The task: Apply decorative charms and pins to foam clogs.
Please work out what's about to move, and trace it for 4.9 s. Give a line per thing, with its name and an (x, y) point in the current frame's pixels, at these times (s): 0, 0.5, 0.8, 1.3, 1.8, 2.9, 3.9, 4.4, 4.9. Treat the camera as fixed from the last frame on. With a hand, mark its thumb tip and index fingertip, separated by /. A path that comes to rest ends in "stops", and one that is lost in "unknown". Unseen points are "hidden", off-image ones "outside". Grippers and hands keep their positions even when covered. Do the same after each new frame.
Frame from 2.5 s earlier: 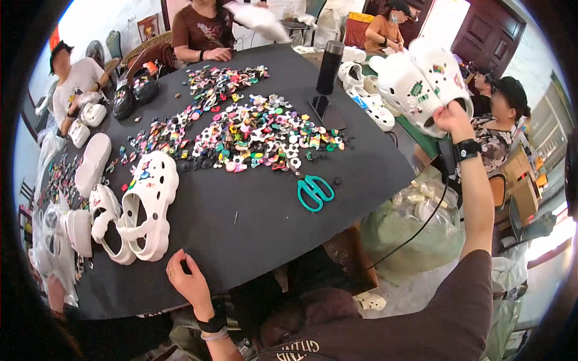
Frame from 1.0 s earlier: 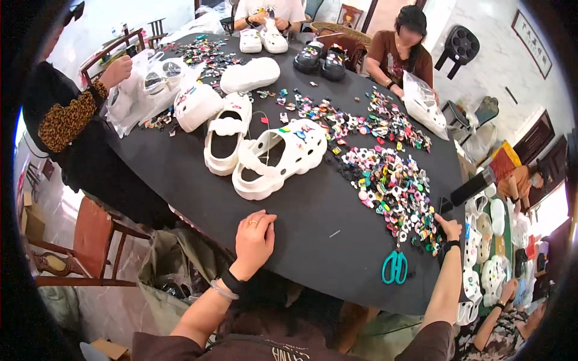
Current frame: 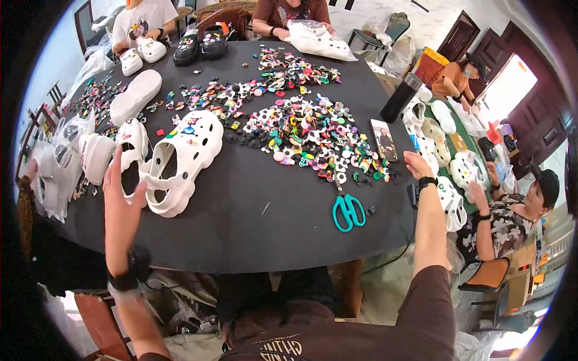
white clog with pineapple and blue charms: (183, 161) (184, 161) (182, 160) (238, 207) (260, 220) stops
white clog with red and ice-cream charms: (132, 158) (133, 159) (133, 160) (181, 192) (197, 195) (200, 205) stops
left hand: (140, 185)/(120, 154) (148, 170)/(134, 173) (146, 171)/(138, 176) (197, 223)/(181, 222) (212, 235)/(206, 223) (234, 266)/(236, 256) (179, 249)/(176, 233) (157, 258)/(159, 247) (233, 273)/(221, 258)
right hand: (405, 153)/(404, 152) (380, 184)/(381, 179) (333, 223)/(336, 201) (375, 175)/(375, 168) (389, 152)/(393, 157) (335, 225)/(340, 203) (364, 200)/(368, 185) (374, 140)/(395, 139) (379, 137)/(398, 133)

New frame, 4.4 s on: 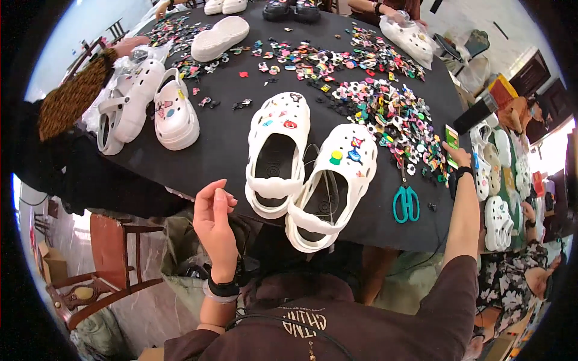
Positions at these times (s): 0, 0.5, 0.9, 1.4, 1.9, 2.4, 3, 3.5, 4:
teal-handled scissors: (406, 200) (406, 200) (402, 200) (421, 207) (349, 272) (334, 265) (366, 255) (399, 191) (400, 193)
thin clear plastic tie: (321, 176) (321, 176) (307, 173) (266, 168) (268, 188) (270, 190) (247, 205) (346, 242) (401, 258)
left hand: (219, 191)/(223, 181) (304, 226)/(300, 206) (302, 215)/(298, 209) (233, 200)/(243, 192) (263, 220)/(267, 217) (263, 223)/(268, 223) (215, 234)/(223, 241) (190, 273)/(205, 272) (347, 290)/(352, 283)
right hand: (442, 146)/(459, 152) (448, 144)/(464, 146) (400, 211)/(412, 190) (424, 209)/(425, 198) (380, 274)/(323, 276) (346, 273)/(306, 257) (355, 272)/(354, 237) (403, 202)/(406, 188) (374, 271)/(362, 280)

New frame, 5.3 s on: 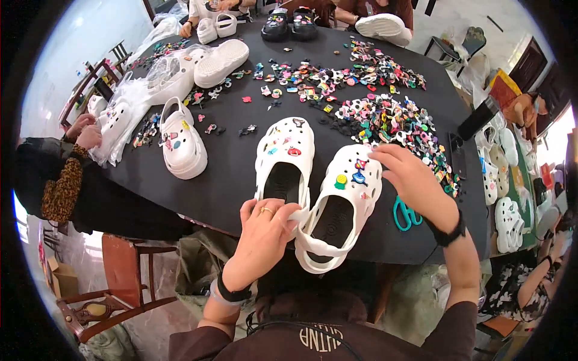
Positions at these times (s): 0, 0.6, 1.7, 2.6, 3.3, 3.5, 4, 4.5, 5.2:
white clog with pineapple and blue charms: (342, 206) (344, 205) (315, 212) (319, 213) (337, 209) stops
white clog with red and ice-cream charms: (284, 171) (266, 176) (266, 176) (272, 170) (266, 170) (267, 174) (263, 182) (293, 190) (293, 215)
left hand: (292, 225)/(295, 206) (314, 266)/(308, 243) (325, 231)/(312, 207) (264, 154)/(269, 169) (287, 209)/(280, 187) (280, 212)/(272, 188) (277, 226)/(271, 210) (281, 246)/(277, 231) (309, 250)/(307, 231)
right hand: (387, 176)/(377, 160) (370, 179)/(361, 159) (352, 210)/(351, 191) (294, 250)/(313, 259) (303, 260)/(309, 255) (314, 253)/(314, 258) (304, 213)/(307, 193) (332, 257)/(328, 239) (321, 242)/(319, 237)

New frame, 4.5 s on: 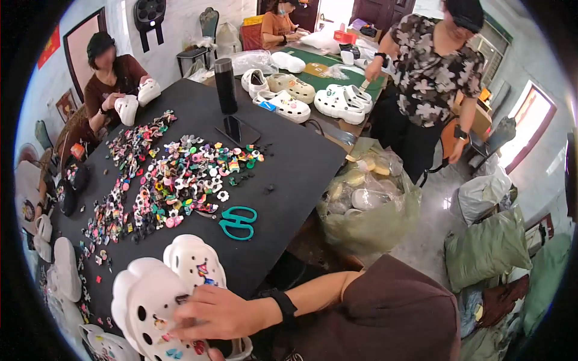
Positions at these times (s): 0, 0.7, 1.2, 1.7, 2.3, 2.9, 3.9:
white clog with pineapple and blue charms: (201, 275) (201, 275) (201, 275) (201, 275) (201, 275) (197, 303) (202, 275)
white clog with red and ice-cream charms: (158, 316) (173, 331) (175, 333) (160, 336) (161, 338) (160, 336) (171, 317)
left hand: (206, 346)/(194, 340) (206, 337)/(193, 327) (203, 340)/(195, 331) (183, 343)/(170, 333) (187, 340)/(174, 332) (181, 332)/(172, 326) (204, 339)/(181, 334)
right hand: (202, 336)/(177, 336) (212, 320)/(199, 324) (205, 328)/(197, 336) (183, 330)/(171, 327) (182, 328)/(166, 322) (220, 323)/(195, 281) (211, 264)/(183, 263)

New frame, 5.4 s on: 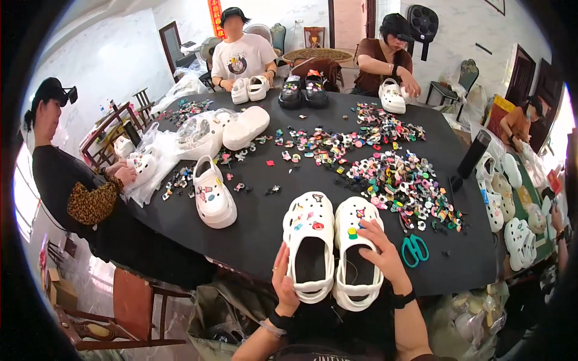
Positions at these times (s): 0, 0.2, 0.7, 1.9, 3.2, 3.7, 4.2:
white clog with pineapple and blue charms: (359, 251) (358, 252) (359, 253) (358, 251) (357, 251) (356, 235) (345, 233)
right hand: (361, 255)/(358, 233) (361, 254)/(358, 233) (359, 253)/(357, 232) (356, 254)/(356, 234) (358, 252)/(357, 234) (372, 227)/(356, 219) (343, 258)/(357, 257)

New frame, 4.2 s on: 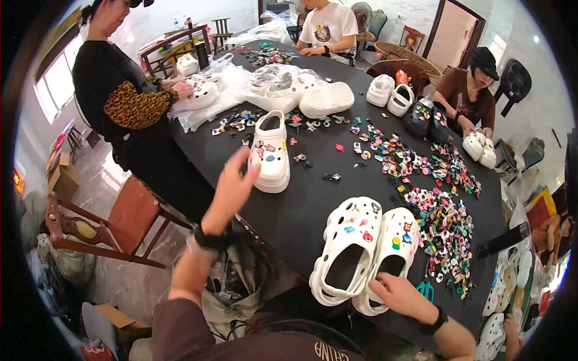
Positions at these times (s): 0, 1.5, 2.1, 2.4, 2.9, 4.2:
white clog with pineapple and blue charms: (388, 259) (500, 325) (491, 335) stops
white clog with red and ice-cream charms: (347, 250) (508, 303) (500, 305) stops
white clog with pink cartoon charms: (270, 153) (377, 277) (378, 278) (378, 278) (396, 269) (384, 267)
white clog with red and yellow charms: (326, 99) (346, 167) (350, 152) (341, 148) (349, 155) (356, 230)
thin clear plastic string: hidden hidden (374, 209) (374, 209) (349, 231) (331, 285)
left hand: (259, 168)/(248, 154) (393, 285)/(384, 270) (359, 214)/(357, 207) (364, 154)/(358, 158) (361, 176)/(356, 172) (316, 275)/(307, 266)
right hand: (372, 279)/(380, 281) (516, 316)/(515, 320) (506, 301)/(508, 296) (376, 297)/(392, 265) (381, 293)/(382, 290) (417, 303)/(430, 294)

